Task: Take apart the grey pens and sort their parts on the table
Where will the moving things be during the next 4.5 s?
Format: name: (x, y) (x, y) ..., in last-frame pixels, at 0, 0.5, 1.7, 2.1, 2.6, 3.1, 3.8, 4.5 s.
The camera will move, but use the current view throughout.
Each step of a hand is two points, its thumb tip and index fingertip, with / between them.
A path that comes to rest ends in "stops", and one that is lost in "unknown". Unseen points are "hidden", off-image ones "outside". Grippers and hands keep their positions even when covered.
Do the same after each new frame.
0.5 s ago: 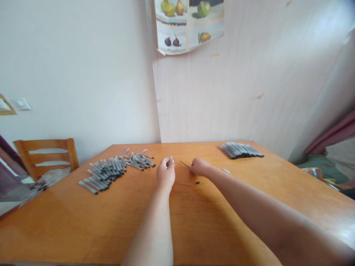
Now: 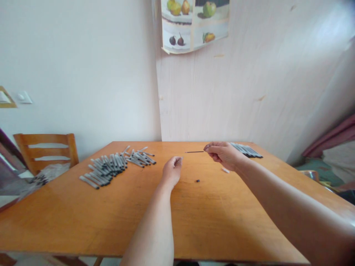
grey pen barrel: (177, 162) (180, 162) (184, 165) (190, 167) (192, 169) (192, 169) (194, 170) (194, 171)
small black pen end plug: (197, 181) (197, 181) hidden (203, 165) (200, 167) (199, 168) hidden hidden
left hand: (182, 161)/(183, 160) (185, 163)/(185, 162) (190, 167)/(191, 164) (196, 169)/(198, 166) (197, 171)/(200, 168) (197, 171)/(200, 170) (199, 172)/(202, 170) (199, 172)/(202, 172)
right hand: (206, 151)/(206, 151) (209, 154)/(210, 152) (201, 179)/(200, 179) (205, 164)/(205, 163) (203, 167)/(202, 167) (202, 169)/(201, 169) (202, 167)/(204, 174) (202, 168)/(204, 173)

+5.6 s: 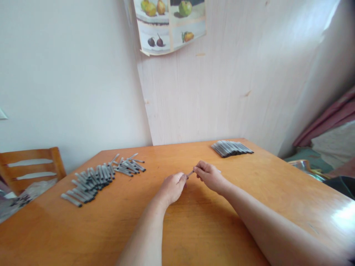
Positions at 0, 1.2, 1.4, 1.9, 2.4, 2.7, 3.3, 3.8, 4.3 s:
grey pen barrel: (189, 174) (171, 167) (170, 166) (173, 168) (175, 167) (176, 168) (177, 166) (190, 173) (194, 168)
small black pen end plug: hidden (163, 156) (159, 159) (160, 159) (163, 159) (163, 161) (170, 154) hidden hidden
translucent pen cap: (219, 171) (207, 170) (206, 170) (189, 178) (189, 176) (189, 175) (185, 179) (183, 169) (182, 162)
left hand: (187, 178)/(189, 183) (175, 165)/(171, 166) (173, 165)/(170, 166) (175, 165)/(172, 166) (177, 165)/(174, 167) (178, 165)/(175, 168) (180, 166)/(178, 164) (188, 177)/(191, 174) (186, 179)/(188, 169)
right hand: (194, 168)/(197, 174) (216, 170)/(218, 170) (206, 171)/(206, 175) (189, 180)/(188, 181) (189, 178)/(189, 180) (190, 177)/(190, 180) (189, 178)/(188, 180) (195, 171)/(197, 175) (204, 172)/(205, 176)

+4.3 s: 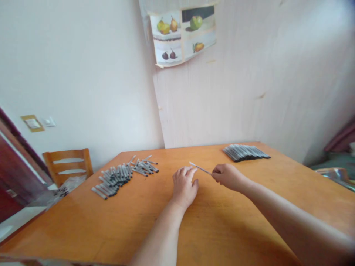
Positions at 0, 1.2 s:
grey pen barrel: (204, 171) (251, 149)
left hand: (196, 181)/(198, 171) (192, 179)/(193, 177)
right hand: (214, 175)/(215, 179) (252, 150)/(252, 153)

